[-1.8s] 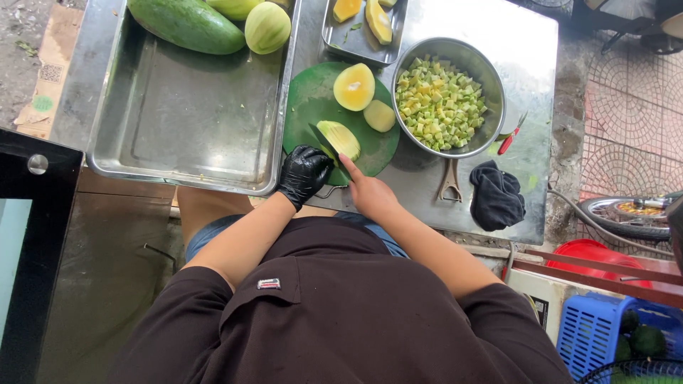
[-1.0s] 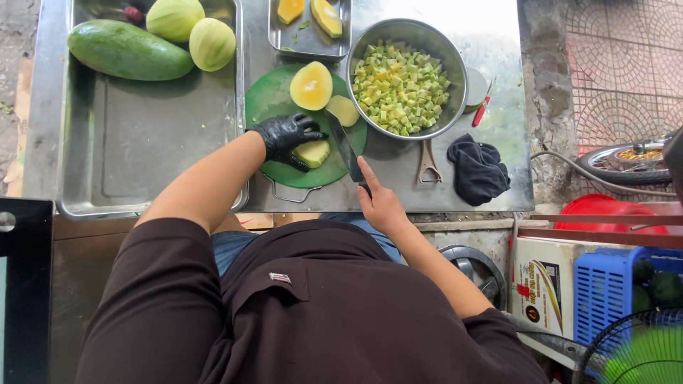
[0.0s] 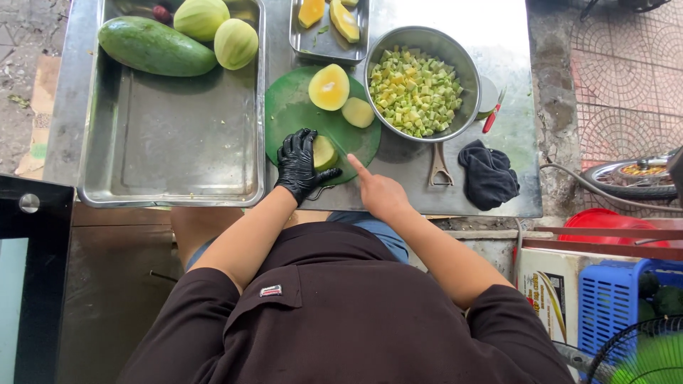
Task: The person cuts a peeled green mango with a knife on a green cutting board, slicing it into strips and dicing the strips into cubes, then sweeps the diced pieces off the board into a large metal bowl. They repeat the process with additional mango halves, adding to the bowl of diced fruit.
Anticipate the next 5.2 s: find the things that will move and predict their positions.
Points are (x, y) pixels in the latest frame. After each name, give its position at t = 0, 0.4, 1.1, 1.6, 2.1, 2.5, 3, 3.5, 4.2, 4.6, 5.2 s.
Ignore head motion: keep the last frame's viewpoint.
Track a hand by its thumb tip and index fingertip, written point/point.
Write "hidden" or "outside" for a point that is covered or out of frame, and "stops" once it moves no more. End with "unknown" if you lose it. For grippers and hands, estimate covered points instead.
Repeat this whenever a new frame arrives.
large kitchen knife with black handle: (346, 156) (338, 157) (336, 158) (325, 148) (333, 149) (338, 150) (340, 158) (330, 150) (330, 156) (332, 160) (322, 147)
left hand: (337, 173)/(314, 131) (332, 170)/(310, 137) (329, 175)/(303, 137) (325, 171)/(304, 141) (326, 172)/(305, 133) (314, 144)/(311, 130) (307, 148)/(309, 138) (304, 147)/(309, 137) (328, 175)/(303, 136) (323, 172)/(299, 136) (319, 171)/(305, 142)
right hand: (366, 187)/(351, 155) (360, 190)/(348, 158) (358, 186)/(346, 153) (343, 178)/(333, 147) (351, 177)/(342, 144) (354, 180)/(348, 145) (360, 188)/(351, 155) (349, 178)/(336, 147) (351, 183)/(339, 151) (353, 189)/(343, 156) (340, 172)/(332, 140)

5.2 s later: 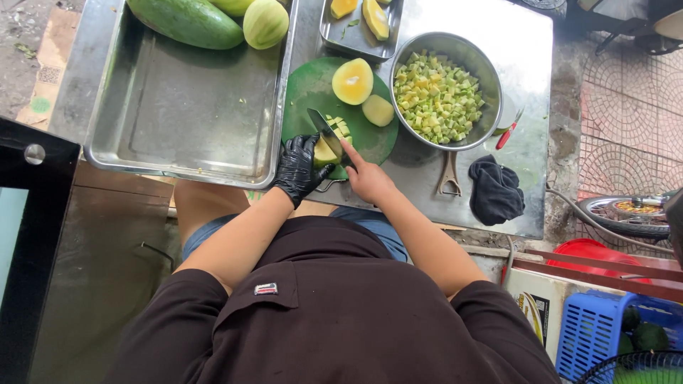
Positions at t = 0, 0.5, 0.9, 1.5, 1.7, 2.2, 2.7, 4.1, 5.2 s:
large kitchen knife with black handle: (334, 144) (332, 136) (346, 152) (354, 157) (349, 159) (333, 138) (345, 152) (326, 146) (324, 150)
large peeled pale green mango piece: (330, 142) (330, 139) (337, 138) (338, 137) (338, 136) (337, 134) (339, 137) (341, 134) (338, 130)
left hand: (328, 167)/(318, 136) (331, 162)/(319, 132) (334, 161)/(325, 137) (335, 162)/(329, 149) (332, 162)/(328, 149) (329, 161)/(326, 150) (327, 162)/(324, 145) (323, 160)/(323, 154) (316, 162)/(319, 156)
right hand: (349, 171)/(345, 138) (345, 159)/(338, 126) (359, 180)/(355, 143) (367, 186)/(364, 149) (366, 189)/(360, 153) (349, 173)/(342, 140) (364, 182)/(357, 147) (348, 179)/(339, 146) (346, 186)/(338, 152)

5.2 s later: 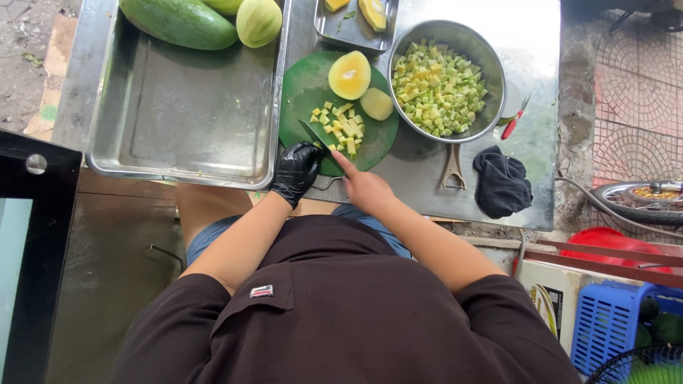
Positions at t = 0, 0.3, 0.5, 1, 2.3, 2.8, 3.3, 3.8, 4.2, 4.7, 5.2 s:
large kitchen knife with black handle: (324, 147) (335, 147) (355, 140) (366, 154) (348, 161) (416, 129) (451, 140) (432, 165) (391, 182) (370, 159) (371, 171)
large peeled pale green mango piece: (337, 127) (333, 128) (338, 129) (346, 133) (336, 121) (417, 93) (375, 110) (339, 124) (348, 124) (330, 148) (326, 150)
left hand: (317, 159)/(320, 154) (316, 152)/(318, 149) (324, 147)/(325, 132) (369, 187)/(379, 151) (347, 133)/(345, 115) (431, 94)/(439, 77) (430, 63)/(430, 58) (350, 114)/(332, 95) (360, 130)/(356, 117) (343, 141)/(343, 128) (319, 111)/(311, 96)
right hand: (347, 182)/(338, 148) (353, 174)/(340, 146) (378, 176)/(355, 151) (389, 181)/(386, 165) (349, 175)/(350, 153) (414, 146)/(422, 124) (447, 171)/(457, 151) (435, 205)/(435, 180) (398, 207)/(398, 186) (384, 178)/(384, 160) (386, 196)/(384, 176)

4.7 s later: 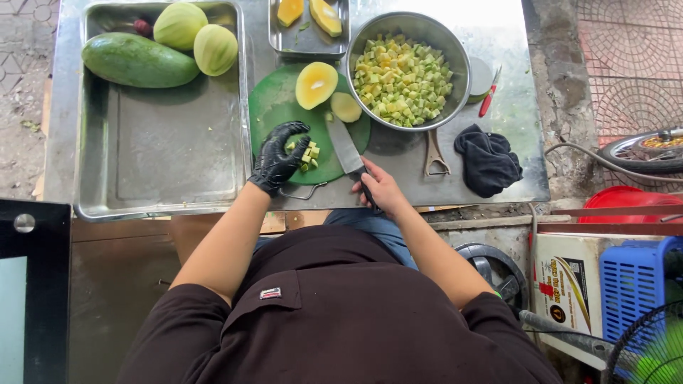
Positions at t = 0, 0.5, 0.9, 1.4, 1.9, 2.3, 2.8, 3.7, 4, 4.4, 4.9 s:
large kitchen knife with black handle: (349, 158) (351, 169) (365, 169) (319, 175) (366, 125) (438, 98) (427, 97) (457, 117) (444, 94) (412, 120) (432, 131)
large peeled pale green mango piece: (305, 155) (302, 157) (301, 156) (301, 149) (353, 95) hidden hidden hidden hidden hidden hidden
left hand: (312, 147)/(310, 133) (287, 121)/(278, 108) (294, 148)/(288, 128) (301, 165)/(291, 134) (350, 107)/(347, 72) (298, 151)/(310, 124) (296, 162)/(300, 152) (397, 104)/(404, 101) (379, 99)/(388, 73) (352, 79)/(357, 70) (368, 79)/(362, 76)
right hand: (366, 174)/(364, 157) (370, 192)/(366, 172) (383, 192)/(381, 171) (337, 191)/(332, 172) (382, 150)/(379, 128) (443, 145)/(444, 119) (447, 122)/(443, 101) (462, 141)/(466, 122) (447, 128)/(450, 106) (433, 145)/(424, 127) (435, 170)/(434, 143)

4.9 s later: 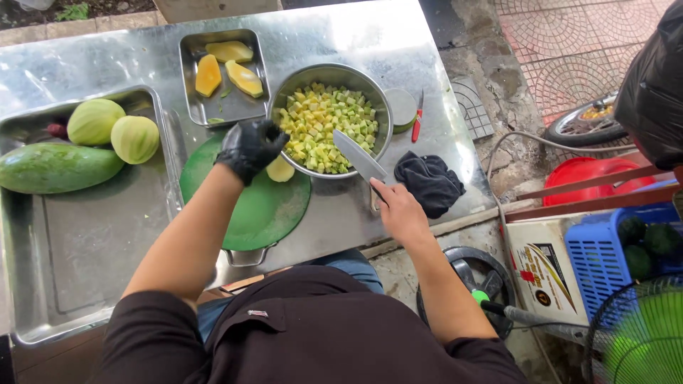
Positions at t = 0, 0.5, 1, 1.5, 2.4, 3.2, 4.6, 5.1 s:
large kitchen knife with black handle: (367, 166) (368, 162) (346, 222) (274, 239) (262, 242) (260, 243) (297, 233) (321, 230)
small round peeled mango piece: (281, 167) (286, 157) (275, 235) (261, 234) (258, 236) (258, 240) (264, 237) (267, 227)
left hand: (286, 135)/(280, 132) (297, 173)/(282, 144) (273, 235)/(272, 220) (266, 249)/(263, 238) (265, 254)/(262, 246) (261, 256)/(258, 252) (263, 228)/(254, 221) (260, 208)/(264, 203)
right hand: (382, 204)/(372, 179) (387, 201)/(380, 178) (367, 249)/(360, 232) (318, 256)/(285, 238) (304, 258)/(273, 239) (301, 260)/(272, 239) (339, 253)/(311, 234) (352, 254)/(332, 230)

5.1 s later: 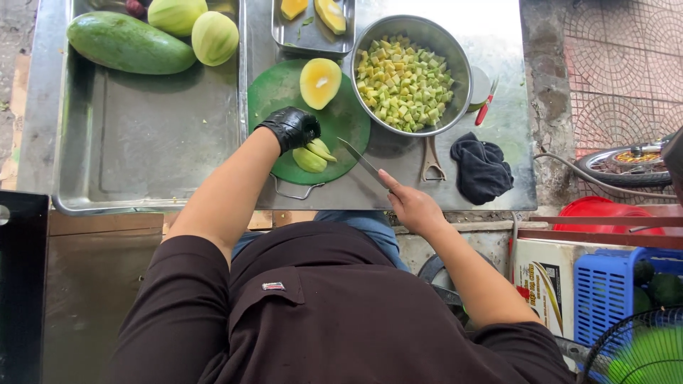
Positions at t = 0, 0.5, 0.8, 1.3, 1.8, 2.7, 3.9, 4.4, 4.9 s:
large kitchen knife with black handle: (369, 167) (370, 166) (371, 168) (330, 164) (323, 163) (311, 159) (302, 158) (335, 142) (355, 147)
small round peeled mango piece: (313, 156) (315, 159) (312, 158) (307, 154) (309, 157) (307, 148) (302, 144) (309, 150) (309, 135)
left hand: (313, 135)/(317, 133) (324, 147)/(324, 140) (318, 146)/(320, 138) (306, 177)/(307, 168) (301, 175)/(305, 170) (300, 172)/(301, 168) (301, 178)/(301, 172) (304, 168)/(307, 148) (317, 141)/(307, 117)
right hand: (390, 198)/(381, 170) (390, 198)/(382, 170) (390, 200)/(382, 171) (358, 192)/(342, 165) (356, 183)/(332, 162) (342, 181)/(322, 155) (330, 184)/(312, 155) (349, 170)/(344, 134) (367, 179)/(364, 144)

